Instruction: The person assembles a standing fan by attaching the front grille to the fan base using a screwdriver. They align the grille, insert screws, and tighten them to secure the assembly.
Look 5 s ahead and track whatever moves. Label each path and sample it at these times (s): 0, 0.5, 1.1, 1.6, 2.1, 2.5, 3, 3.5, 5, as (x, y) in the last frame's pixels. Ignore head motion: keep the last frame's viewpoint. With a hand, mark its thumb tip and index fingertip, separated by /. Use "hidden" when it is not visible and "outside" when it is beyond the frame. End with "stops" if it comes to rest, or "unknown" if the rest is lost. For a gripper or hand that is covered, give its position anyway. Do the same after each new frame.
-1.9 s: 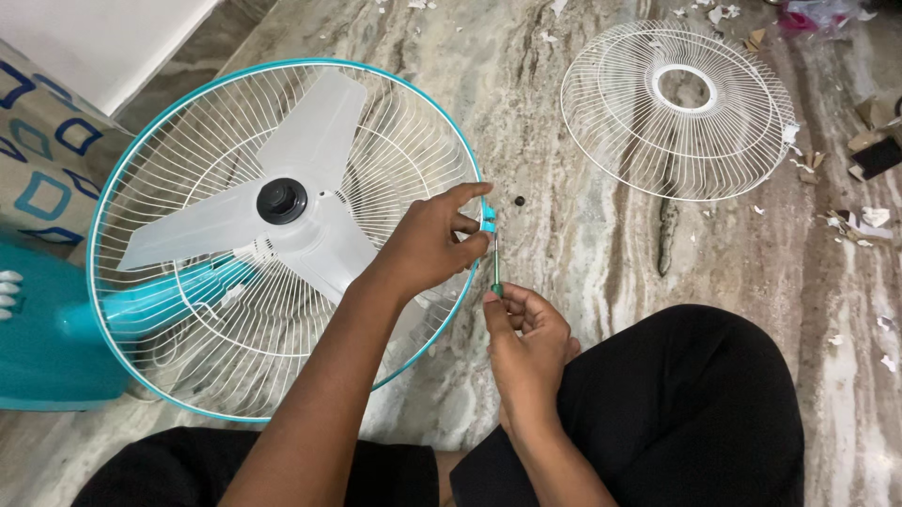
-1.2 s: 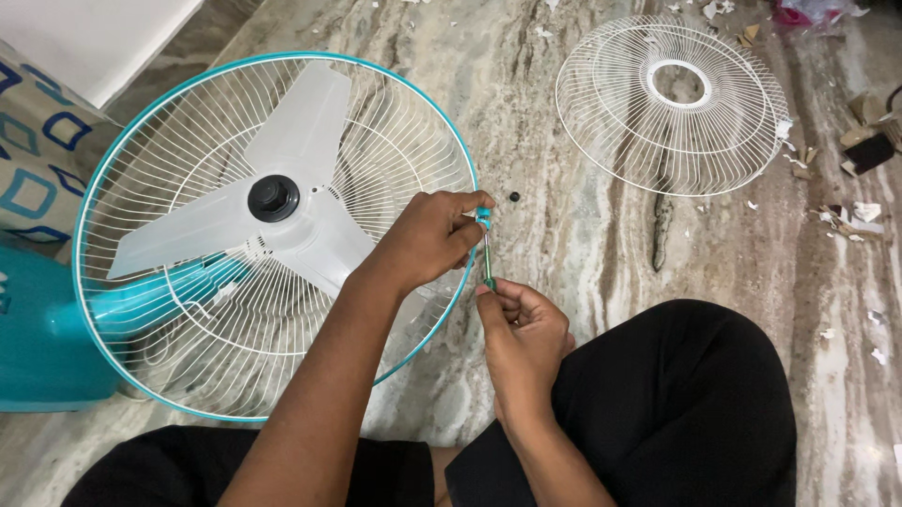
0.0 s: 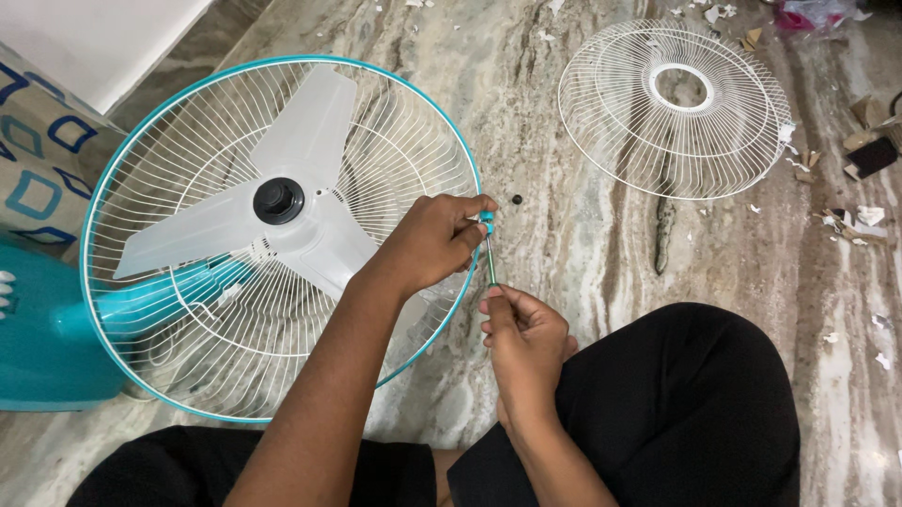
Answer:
right hand: (491, 292)/(484, 288) (499, 290)/(492, 288) (494, 289)/(477, 288) (486, 293)/(492, 286) (484, 289)/(499, 271) (507, 284)/(495, 275) (493, 283)/(500, 271) (507, 285)/(489, 273) (476, 295)/(491, 278)

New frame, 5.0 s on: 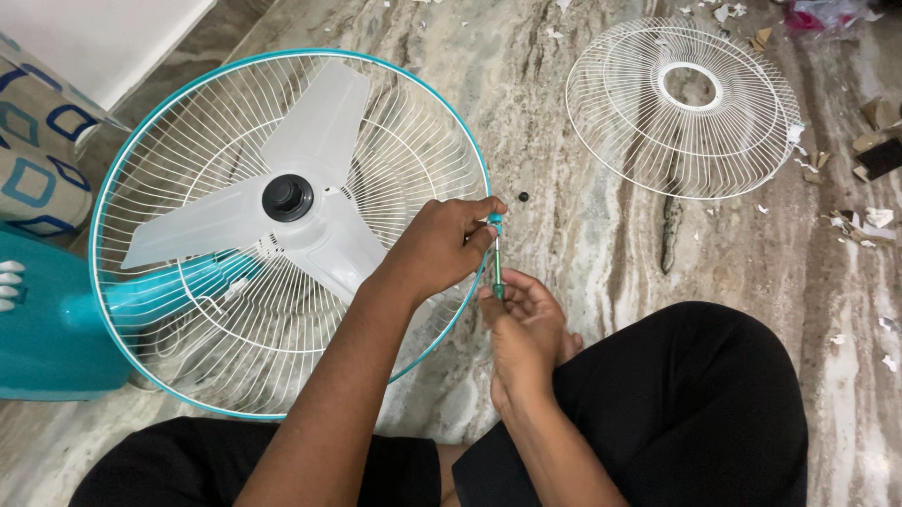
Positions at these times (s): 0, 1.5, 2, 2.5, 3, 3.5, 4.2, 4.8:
right hand: (482, 291)/(497, 274) (487, 288)/(499, 268) (505, 280)/(496, 275) (502, 292)/(494, 272) (486, 291)/(495, 276) (501, 281)/(489, 277) (490, 288)/(491, 281) (491, 286)/(501, 274)

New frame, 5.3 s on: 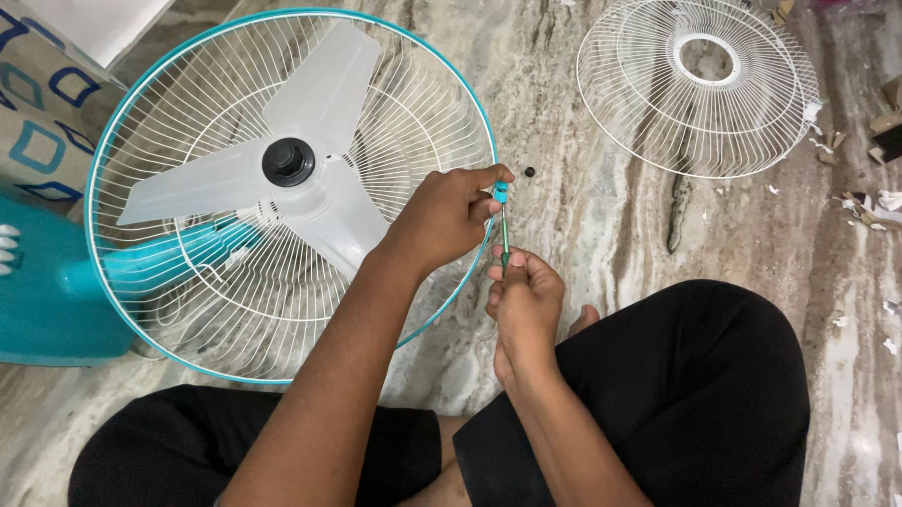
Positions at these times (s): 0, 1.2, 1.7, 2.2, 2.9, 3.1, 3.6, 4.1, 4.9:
green-handled screwdriver: (506, 253) (503, 252) (506, 243) (499, 255) (569, 103) (545, 99) (562, 99) (575, 111) (562, 93)
teal fan with wire grille and white blades: (287, 186) (287, 184) (288, 186) (286, 186) (300, 176) (302, 171) (336, 189) (342, 189) (351, 204)
left hand: (497, 211)/(513, 177) (493, 210)/(507, 179) (497, 213)/(512, 179) (493, 209)/(512, 172) (102, 230)/(61, 216) (111, 242)/(99, 230) (118, 251)/(117, 247) (110, 238)/(97, 231) (139, 100)/(138, 112)
right hand: (513, 255)/(491, 252) (508, 253)/(493, 252) (506, 248)/(496, 252) (514, 250)/(487, 256) (525, 110)/(551, 130) (503, 112)/(524, 117) (522, 138)/(547, 123) (531, 154)/(560, 143) (526, 139)/(550, 129)

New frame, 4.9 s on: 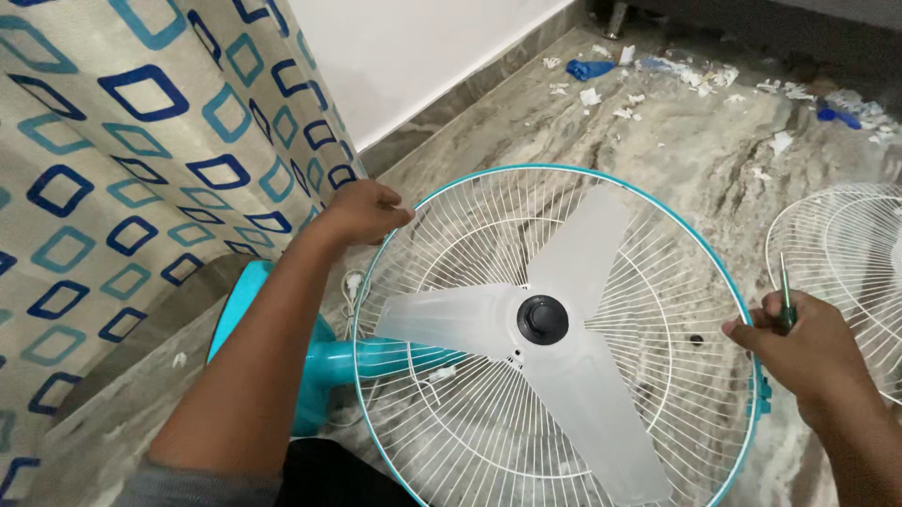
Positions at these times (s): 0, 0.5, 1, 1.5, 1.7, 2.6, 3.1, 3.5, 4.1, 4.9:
green-handled screwdriver: (786, 300) (788, 301) (792, 303) (795, 286) (789, 284) (654, 422) outside outside outside outside
teal fan with wire grille and white blades: (538, 341) (542, 342) (544, 341) (546, 330) (543, 330) (534, 313) (537, 345) (537, 357) (533, 360) (536, 368)
left hand: (407, 217)/(399, 223) (404, 221)/(407, 217) (413, 229)/(400, 218) (374, 262)/(368, 266) (368, 264)/(359, 267) (378, 404)/(368, 373) outside outside outside outside
right hand: (731, 330)/(763, 330) (732, 332)/(766, 332) (734, 330)/(767, 330) (741, 315)/(768, 310) (734, 318)/(747, 319) (586, 450)/(634, 441) outside outside outside outside

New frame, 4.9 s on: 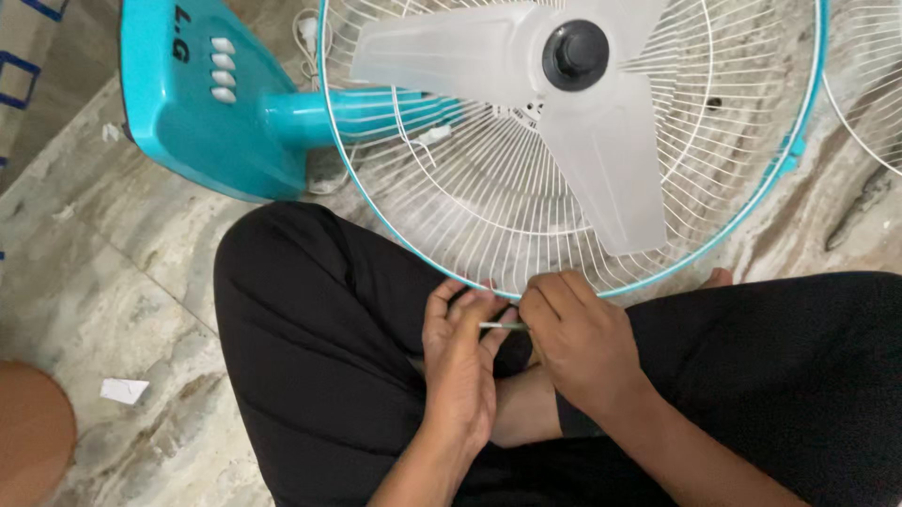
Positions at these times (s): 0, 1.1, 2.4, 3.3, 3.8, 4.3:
green-handled screwdriver: (513, 327) (594, 331) (586, 338) (436, 242) (443, 230) (446, 226)
teal fan with wire grille and white blades: (569, 83) (583, 112) (582, 98) (580, 113) (577, 122) (582, 140)
left hand: (485, 294)/(475, 275) (505, 299)/(491, 295) (467, 280)/(443, 268) (386, 229)/(378, 210) (381, 232)/(375, 211) (384, 239)/(378, 220)
right hand: (526, 321)/(528, 308) (559, 310)/(570, 301) (553, 307)/(571, 299) (414, 265)/(430, 247) (412, 259)/(441, 248) (418, 244)/(446, 243)

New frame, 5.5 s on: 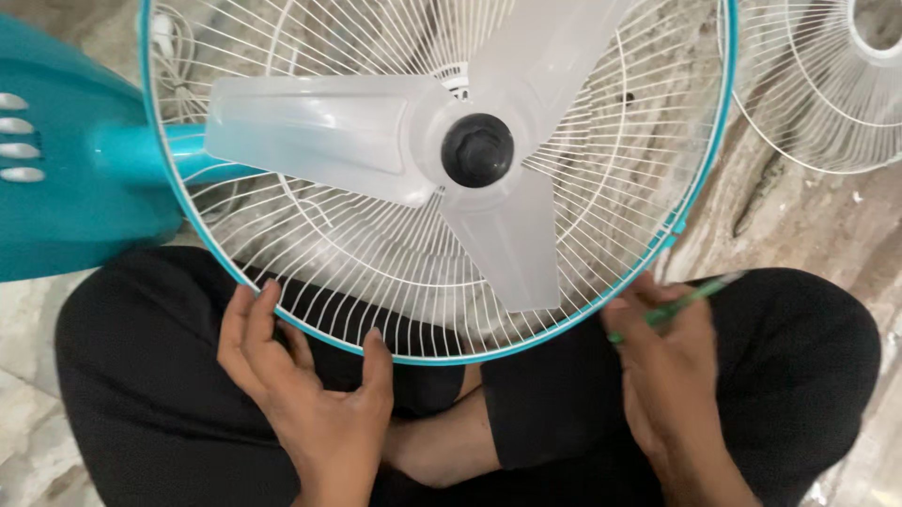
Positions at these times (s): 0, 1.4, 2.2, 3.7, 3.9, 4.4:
green-handled screwdriver: (668, 308) (635, 329) (723, 273) (736, 274) (823, 228) (816, 175)
teal fan with wire grille and white blades: (468, 166) (459, 138) (464, 139) (457, 150) (470, 167) (460, 158)
left hand: (372, 341)/(270, 288) (549, 349)/(558, 314) (592, 330)/(577, 341) (643, 236)/(667, 197) (664, 263)/(683, 206) (685, 156)/(690, 155)
right hand: (624, 302)/(651, 284) (591, 330)/(617, 319) (667, 266)/(704, 264) (664, 268)/(713, 271) (728, 219)/(780, 226) (720, 185)/(775, 185)

